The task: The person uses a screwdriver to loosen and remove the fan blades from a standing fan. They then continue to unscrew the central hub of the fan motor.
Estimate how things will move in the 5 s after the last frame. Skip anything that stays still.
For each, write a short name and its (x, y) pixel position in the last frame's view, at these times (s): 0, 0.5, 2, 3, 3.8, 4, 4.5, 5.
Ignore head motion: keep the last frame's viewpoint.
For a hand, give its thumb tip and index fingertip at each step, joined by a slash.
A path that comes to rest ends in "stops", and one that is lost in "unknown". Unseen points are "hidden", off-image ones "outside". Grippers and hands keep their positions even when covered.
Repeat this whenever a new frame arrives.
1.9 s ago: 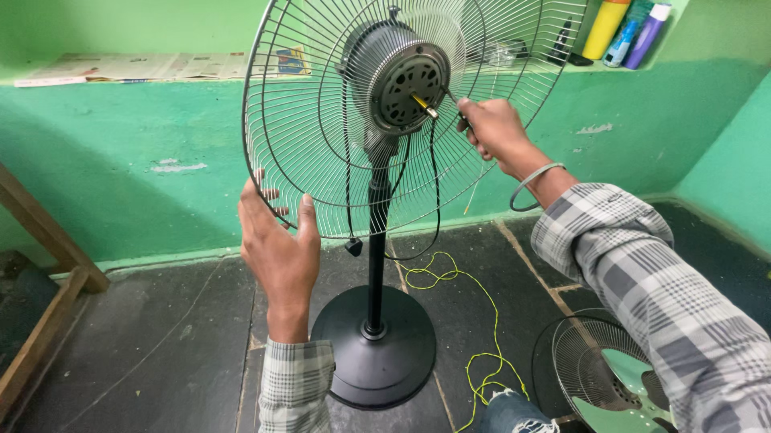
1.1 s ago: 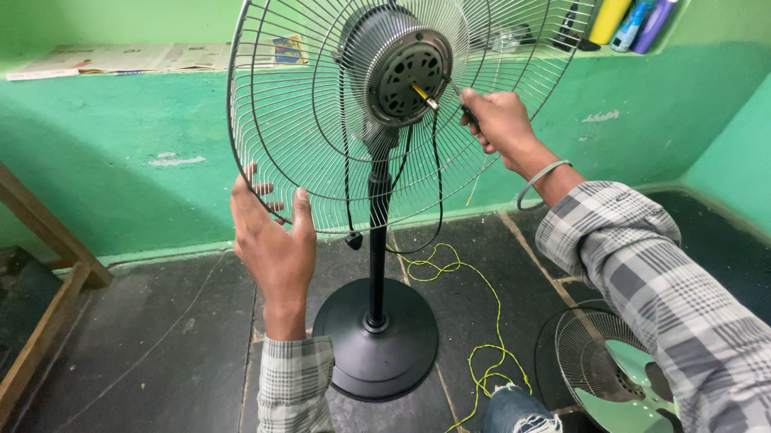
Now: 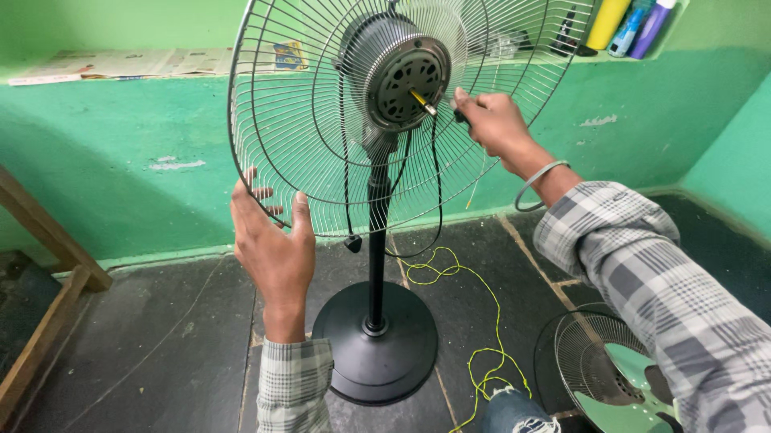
black-handled screwdriver: (461, 111) (452, 139) (471, 263) (482, 269) (475, 259) (455, 236) (421, 175) (418, 163)
left hand: (302, 196)/(248, 171) (303, 195)/(249, 167) (279, 211)/(208, 199) (299, 217)/(219, 183) (318, 200)/(245, 169) (315, 203)/(238, 173) (312, 212)/(234, 174) (313, 210)/(237, 174)
right hand: (461, 94)/(458, 118) (455, 116)/(442, 134) (470, 255)/(464, 264) (474, 262)/(470, 271) (479, 245)/(467, 250) (459, 226)/(444, 222) (422, 159)/(408, 157) (421, 153)/(408, 151)

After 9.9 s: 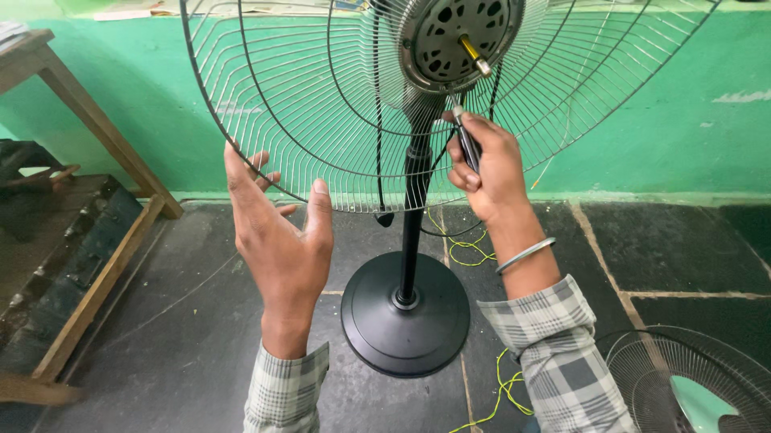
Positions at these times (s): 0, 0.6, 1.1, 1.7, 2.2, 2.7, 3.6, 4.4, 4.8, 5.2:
black-handled screwdriver: (464, 130) (466, 128) (466, 129) (466, 131) (467, 128) (465, 124) (471, 128) (476, 124) (474, 118) (468, 121)
left hand: (320, 186)/(227, 140) (319, 186)/(230, 140) (320, 182)/(234, 139) (318, 181)/(233, 139) (319, 183)/(237, 140) (318, 183)/(235, 140) (303, 177)/(259, 137) (310, 179)/(275, 138) (306, 182)/(273, 138) (305, 185)/(272, 138)
right hand: (471, 117)/(448, 120) (475, 113)/(447, 118) (472, 112)/(450, 114) (474, 117)/(445, 117) (476, 112)/(449, 112) (473, 109)/(452, 109) (482, 118)/(451, 115) (487, 113)/(466, 109) (468, 121)/(460, 103) (472, 115)/(456, 138)

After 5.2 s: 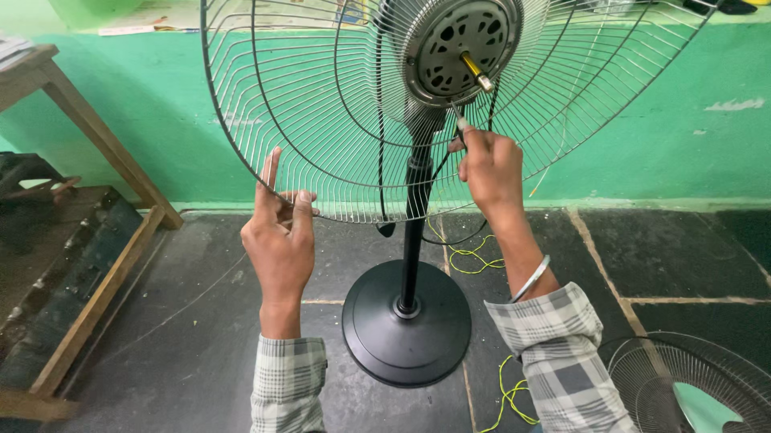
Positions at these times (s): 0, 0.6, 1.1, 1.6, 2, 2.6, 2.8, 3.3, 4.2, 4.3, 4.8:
right hand: (467, 125)/(452, 146) (466, 123)/(469, 147) (461, 122)/(478, 158) (464, 122)/(467, 150) (463, 126)/(476, 129) (458, 128)/(478, 134) (464, 121)/(468, 150) (460, 122)/(463, 140) (474, 130)/(473, 120) (475, 129)/(474, 116) (467, 132)/(468, 121)

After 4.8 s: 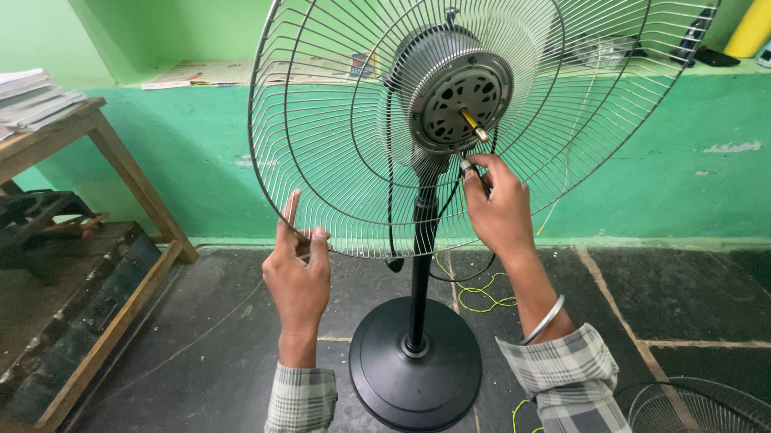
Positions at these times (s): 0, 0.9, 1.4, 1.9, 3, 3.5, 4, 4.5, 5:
right hand: (470, 175)/(471, 164) (463, 175)/(472, 172) (466, 174)/(477, 164) (470, 177)/(484, 178) (474, 170)/(479, 174) (466, 178)/(478, 170) stops

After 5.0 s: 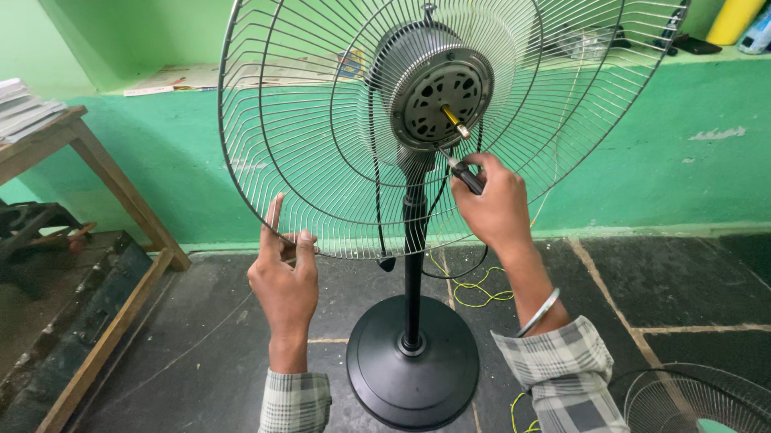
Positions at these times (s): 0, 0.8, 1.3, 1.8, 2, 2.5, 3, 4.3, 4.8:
right hand: (458, 180)/(465, 166) (462, 173)/(469, 151) (458, 175)/(466, 166) (465, 173)/(477, 150) (457, 176)/(465, 172) (457, 174)/(468, 166) (456, 171)/(465, 172) (456, 173)/(460, 187) (445, 180)/(466, 175)

